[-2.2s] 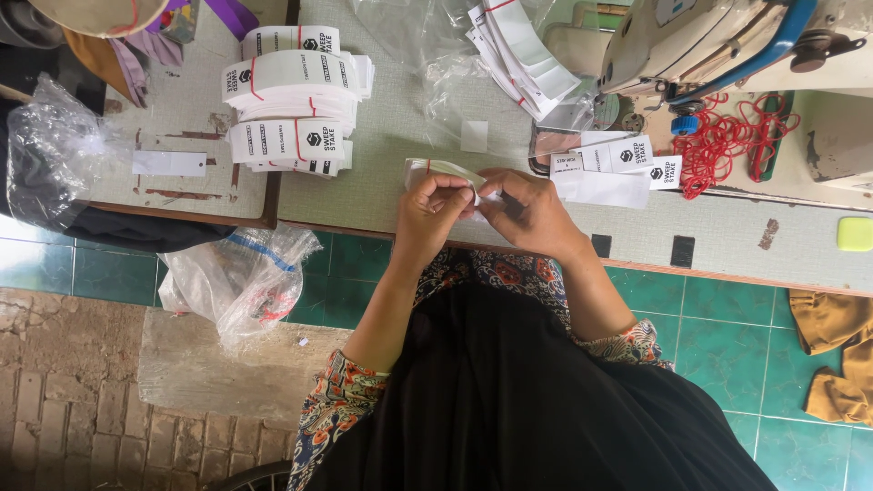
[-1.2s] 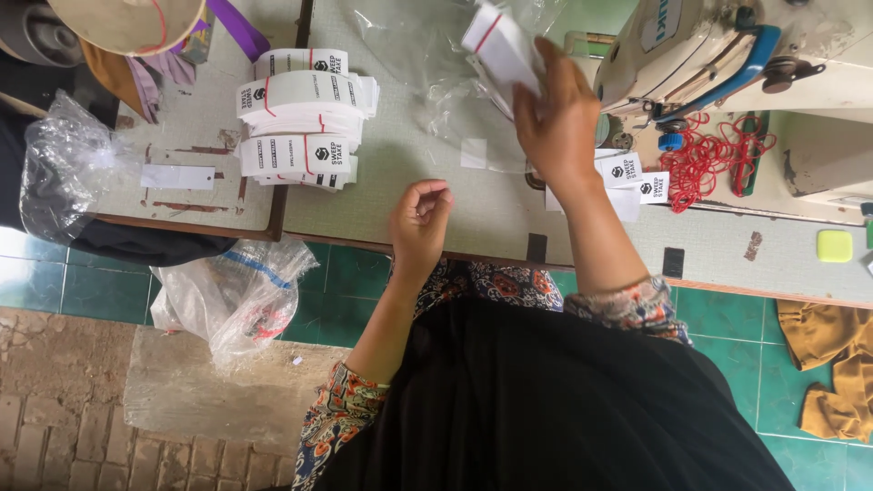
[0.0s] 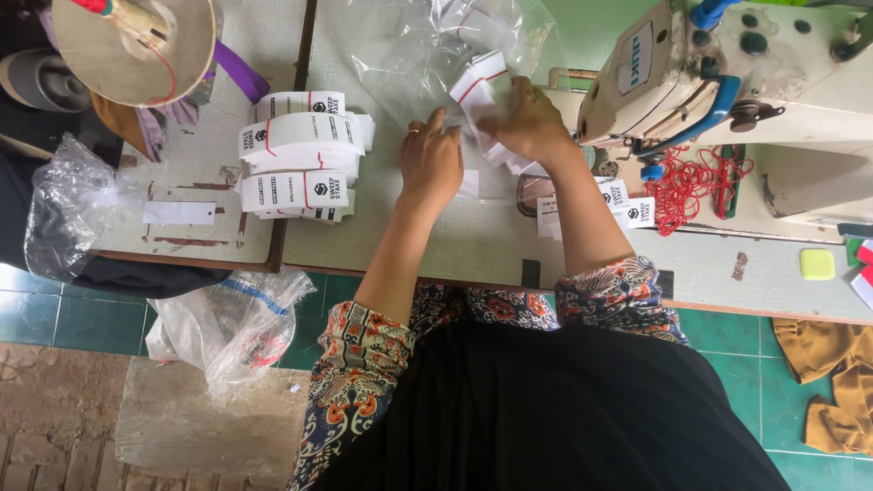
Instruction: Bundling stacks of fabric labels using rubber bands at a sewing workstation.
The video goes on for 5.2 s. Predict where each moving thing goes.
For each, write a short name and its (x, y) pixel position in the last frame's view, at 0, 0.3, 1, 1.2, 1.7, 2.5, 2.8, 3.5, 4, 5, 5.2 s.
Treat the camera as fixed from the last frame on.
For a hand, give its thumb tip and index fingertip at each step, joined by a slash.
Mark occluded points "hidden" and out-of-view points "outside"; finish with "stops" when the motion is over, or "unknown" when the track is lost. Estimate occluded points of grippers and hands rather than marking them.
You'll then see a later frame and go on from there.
white label bundle with red rubber band: (486, 100) (480, 105) (477, 74) (478, 81) hidden hidden hidden hidden hidden hidden hidden
printed white label bundle with red rubber band: (299, 134) (299, 134) (299, 134) (299, 134) (316, 125) (411, 174) (425, 217) (457, 230) (454, 236) stops
clear plastic bag: (443, 65) (448, 67) (475, 65) (463, 70) (472, 116) stops
left hand: (446, 145)/(455, 138) (444, 146)/(450, 133) (423, 151)/(452, 82) (426, 163)/(456, 98) (431, 204)/(443, 181) (420, 183)/(404, 175) (426, 187)/(442, 183) (459, 207)/(480, 207) (468, 213)/(482, 215) (479, 235)/(480, 219) (484, 229)/(484, 214)
right hand: (481, 123)/(506, 97) (472, 144)/(505, 96) (483, 109)/(503, 53) (479, 114)/(492, 74) (364, 141)/(356, 82) (427, 194)/(417, 169) (472, 281)/(463, 229) (505, 238)/(499, 243) (485, 250)/(482, 248) (495, 248)/(489, 245) (485, 252)/(484, 235)

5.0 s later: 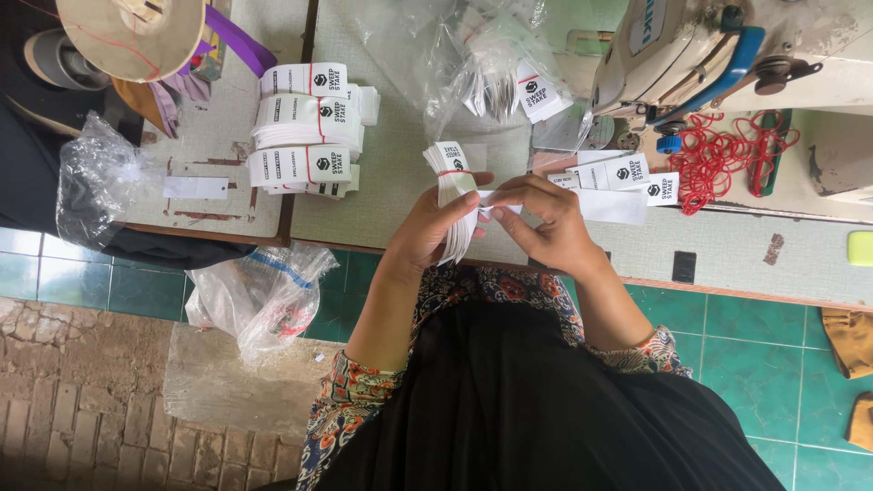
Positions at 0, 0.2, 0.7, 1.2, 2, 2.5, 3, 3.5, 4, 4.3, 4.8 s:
left hand: (480, 194)/(485, 180) (486, 188)/(490, 175) (470, 188)/(477, 176) (470, 184)/(467, 165) (471, 189)/(471, 170) (470, 196)/(475, 186) (479, 201)/(478, 186) (482, 204)/(478, 180) (486, 208)/(479, 175) (483, 211)/(466, 171) (480, 206)/(466, 173)
right hand: (494, 208)/(488, 204) (484, 211)/(482, 193) (474, 238)/(478, 195) (474, 235)/(480, 184) (493, 227)/(480, 196) (488, 215)/(481, 203) (490, 221)/(488, 210) (493, 209)/(490, 208) (490, 210)/(491, 217) (487, 214)/(490, 218) (494, 207)/(493, 206)

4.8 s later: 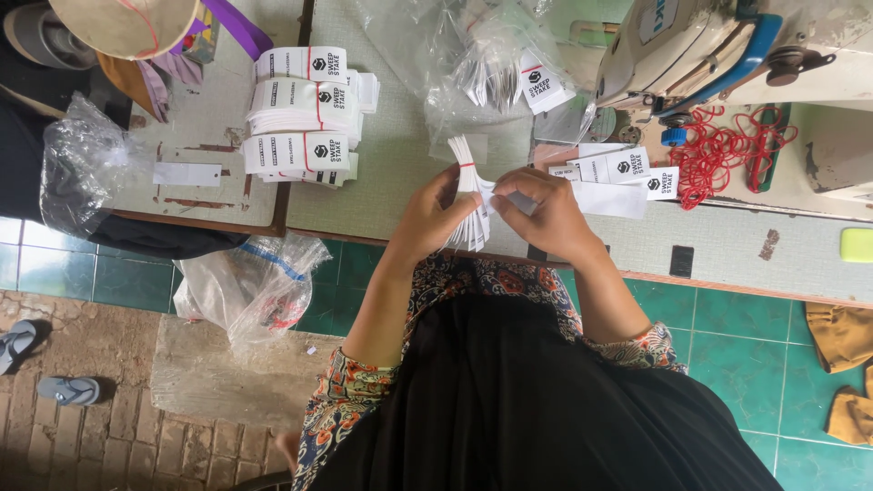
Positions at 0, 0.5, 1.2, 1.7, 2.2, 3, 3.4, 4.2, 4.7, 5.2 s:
left hand: (483, 199)/(468, 165) (482, 197)/(469, 165) (471, 190)/(476, 176) (473, 189)/(477, 182) (469, 189)/(475, 182) (470, 190)/(477, 178) (469, 188)/(474, 180) (467, 187)/(473, 179) (470, 187)/(476, 179) (469, 191)/(474, 185)
right hand: (497, 200)/(495, 199) (491, 200)/(490, 198) (487, 221)/(481, 201) (497, 203)/(488, 197) (491, 224)/(486, 207) (501, 193)/(486, 189) (483, 215)/(482, 197) (493, 213)/(487, 203) (482, 217)/(480, 201) (491, 207)/(484, 204)

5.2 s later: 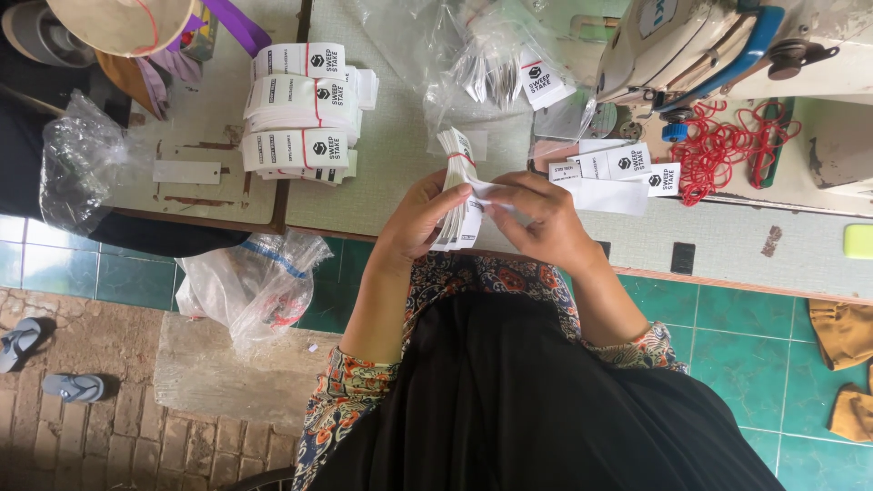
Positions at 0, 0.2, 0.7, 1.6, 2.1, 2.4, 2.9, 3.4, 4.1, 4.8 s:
left hand: (468, 189)/(473, 183) (469, 187)/(474, 182) (469, 187)/(474, 182) (469, 189)/(476, 181) (468, 185)/(474, 181) (469, 186)/(475, 182) (474, 190)/(473, 174) (482, 191)/(471, 159) (471, 189)/(474, 178) (475, 186)/(478, 174)
right hand: (490, 204)/(483, 202) (497, 196)/(487, 193) (482, 210)/(479, 198) (481, 217)/(475, 197) (485, 219)/(478, 203) (475, 226)/(477, 201) (499, 198)/(486, 206) (495, 207)/(489, 199) (473, 233)/(482, 205) (491, 214)/(478, 204)

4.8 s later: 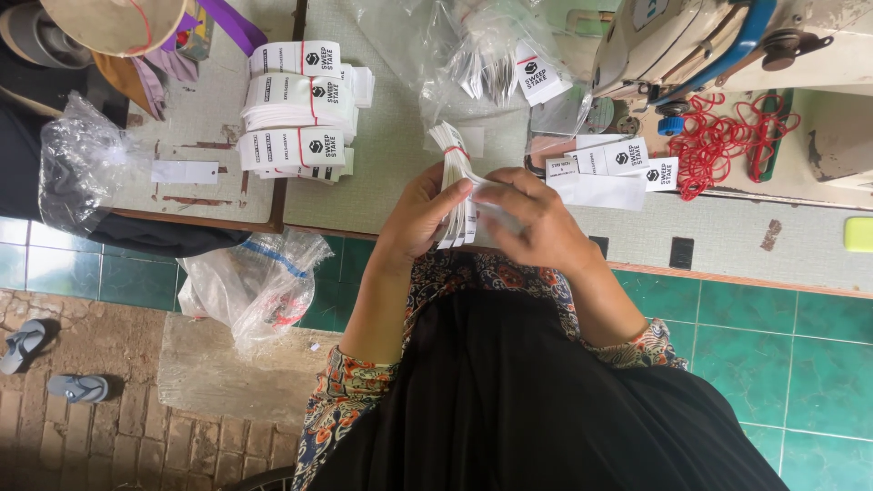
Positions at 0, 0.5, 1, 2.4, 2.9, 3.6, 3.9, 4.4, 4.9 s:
left hand: (472, 183)/(476, 171) (473, 177)/(474, 174) (470, 182)/(473, 178) (471, 187)/(475, 185) (473, 184)/(477, 178) (474, 181)/(477, 175) (471, 184)/(463, 152) (466, 178)/(463, 153) (465, 180)/(469, 165)
right hand: (488, 210)/(475, 201) (468, 228)/(475, 193) (490, 200)/(477, 202) (490, 206)/(487, 201) (476, 216)/(480, 204) (474, 225)/(478, 195) (479, 226)/(480, 192) (477, 224)/(477, 195) (505, 193)/(493, 194)

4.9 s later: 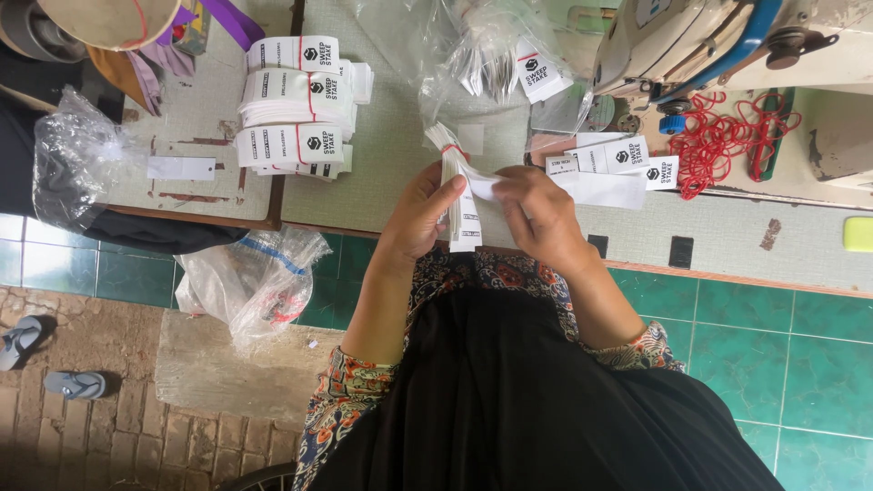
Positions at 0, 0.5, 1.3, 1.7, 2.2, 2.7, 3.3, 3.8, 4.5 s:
right hand: (505, 191)/(493, 192) (480, 224)/(477, 201) (502, 183)/(498, 184) (473, 213)/(478, 200) (493, 202)/(480, 203) (478, 221)/(476, 206) (494, 202)/(480, 202) (482, 206)/(480, 197) (482, 204)/(473, 196)

